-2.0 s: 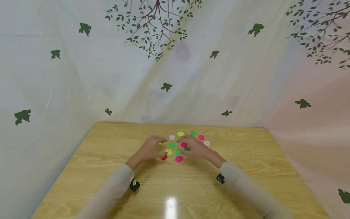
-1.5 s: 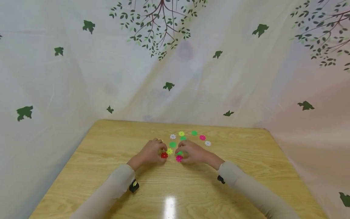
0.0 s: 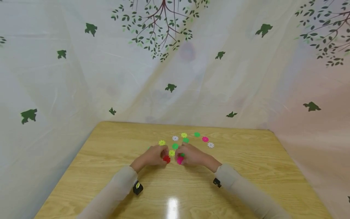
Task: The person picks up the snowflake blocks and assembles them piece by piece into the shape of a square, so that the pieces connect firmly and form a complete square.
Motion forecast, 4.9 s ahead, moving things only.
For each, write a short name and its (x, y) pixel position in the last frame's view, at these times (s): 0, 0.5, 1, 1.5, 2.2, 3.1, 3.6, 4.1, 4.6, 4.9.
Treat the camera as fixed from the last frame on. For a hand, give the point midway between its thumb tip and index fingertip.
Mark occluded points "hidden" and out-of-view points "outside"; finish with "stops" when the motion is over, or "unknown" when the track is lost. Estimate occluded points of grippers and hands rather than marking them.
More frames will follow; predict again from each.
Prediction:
red snowflake block: (167, 159) (170, 155) (171, 141) (174, 136) (175, 138) (175, 137) (174, 138) (171, 138) (168, 137) (167, 137)
pink snowflake block: (180, 160) (180, 156) (180, 141) (180, 136) (179, 137) (179, 136) (177, 137) (175, 135) (172, 135) (171, 135)
left hand: (167, 160) (170, 155) (172, 139) (174, 134) (175, 135) (175, 135) (174, 135) (172, 135) (168, 134) (168, 135)
right hand: (179, 161) (178, 157) (180, 140) (180, 136) (181, 136) (180, 137) (179, 139) (181, 139) (182, 153) (182, 154)

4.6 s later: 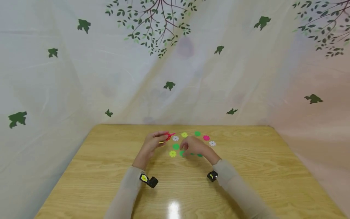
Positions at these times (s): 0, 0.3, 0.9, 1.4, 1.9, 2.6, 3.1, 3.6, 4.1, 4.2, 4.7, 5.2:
red snowflake block: (168, 137) (167, 137) (171, 139) (173, 139) (175, 138) (171, 146) (166, 145) (166, 144) (166, 146) stops
light green snowflake block: (182, 153) (183, 152) (183, 135) (182, 134) (183, 134) (178, 136) (172, 136) (172, 137) (173, 138) (173, 139) (175, 139) (176, 140)
dark green snowflake block: (193, 151) (193, 151) (193, 151) (193, 151) (193, 151) (193, 151) (193, 151) (192, 151) (182, 136) stops
left hand: (168, 134) (168, 134) (171, 136) (173, 137) (175, 136) (176, 137) (171, 137) (171, 137) (172, 137) stops
right hand: (183, 153) (183, 154) (183, 133) (181, 132) (182, 130) (180, 134) (192, 151) (191, 149) (183, 135) stops

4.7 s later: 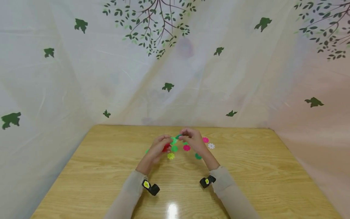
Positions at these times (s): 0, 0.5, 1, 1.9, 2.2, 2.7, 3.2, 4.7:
pink snowflake block: (186, 148) (186, 148) (186, 148) (186, 148) (186, 148) (186, 148) (187, 146) (181, 135)
right hand: (180, 136) (179, 137) (180, 137) (179, 132) (185, 141) (188, 148) (188, 145) (181, 132)

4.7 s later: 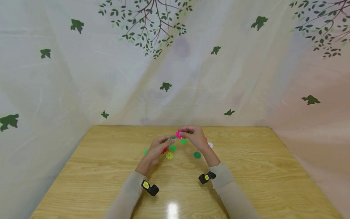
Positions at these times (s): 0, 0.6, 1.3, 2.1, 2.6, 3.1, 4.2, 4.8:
red snowflake block: (165, 151) (166, 150) (164, 157) (156, 153) (157, 154) (157, 155) (163, 157) (166, 157)
pink snowflake block: hidden hidden hidden (157, 148) (158, 149) (159, 149) (164, 151) (167, 151)
light green snowflake block: (169, 141) (169, 140) (171, 148) (160, 144) (160, 143) (161, 144) (165, 145) (167, 145)
dark green snowflake block: (174, 138) (174, 137) (167, 138) (159, 138) (161, 139) (162, 139) (166, 140) (168, 140)
pink snowflake block: (179, 134) (179, 134) (176, 138) (161, 132) (163, 133) (163, 133) (167, 134) (169, 135)
yellow snowflake block: (170, 156) (170, 156) (170, 156) (170, 156) (169, 156) (172, 151) (174, 133) (174, 134)
left hand: (176, 138) (176, 138) (176, 138) (162, 134) (163, 135) (164, 135) (167, 134) (168, 135)
right hand: (179, 131) (180, 132) (176, 134) (169, 154) (170, 156) (173, 150) (175, 134) (176, 135)

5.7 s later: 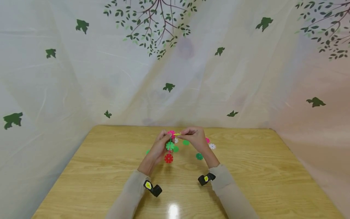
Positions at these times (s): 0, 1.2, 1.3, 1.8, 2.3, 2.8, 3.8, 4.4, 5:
red snowflake block: (169, 158) (164, 156) stops
pink snowflake block: (170, 152) (165, 150) stops
pink snowflake block: (172, 134) (166, 132) stops
dark green snowflake block: (200, 156) (200, 156) (200, 156) (200, 156) (198, 156) (193, 151) (179, 132) (177, 135) (176, 134)
right hand: (180, 136) (183, 141) (187, 145) (199, 157) (200, 156) (193, 149) (181, 131) (178, 133) (178, 133)

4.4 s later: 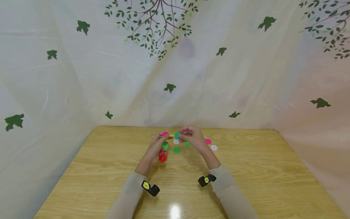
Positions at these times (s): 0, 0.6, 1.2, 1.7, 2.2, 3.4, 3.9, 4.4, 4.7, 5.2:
red snowflake block: (162, 158) (163, 158) (164, 157) (168, 158) (169, 158) (174, 168) (172, 167) stops
pink snowflake block: (164, 153) (164, 152) (165, 151) (168, 152) (169, 152) (172, 163) (169, 162) stops
light green snowflake block: (165, 146) (166, 146) (166, 146) (167, 146) (167, 146) (169, 158) (166, 157) stops
pink snowflake block: (165, 134) (166, 134) (166, 133) (167, 134) (167, 134) (164, 143) (162, 142) stops
dark green snowflake block: (178, 136) (178, 136) (178, 135) (178, 135) (178, 135) (174, 142) (171, 142) stops
light green snowflake block: (177, 150) (177, 150) (177, 150) (177, 150) (177, 150) (177, 150) (177, 150) (176, 151) (178, 151) (179, 143)
left hand: (169, 134) (169, 135) (169, 134) (168, 135) (168, 135) (175, 142) (171, 141) stops
right hand: (179, 134) (179, 134) (180, 133) (180, 132) (180, 133) (176, 138) (177, 148) (176, 152) (178, 151) (180, 141)

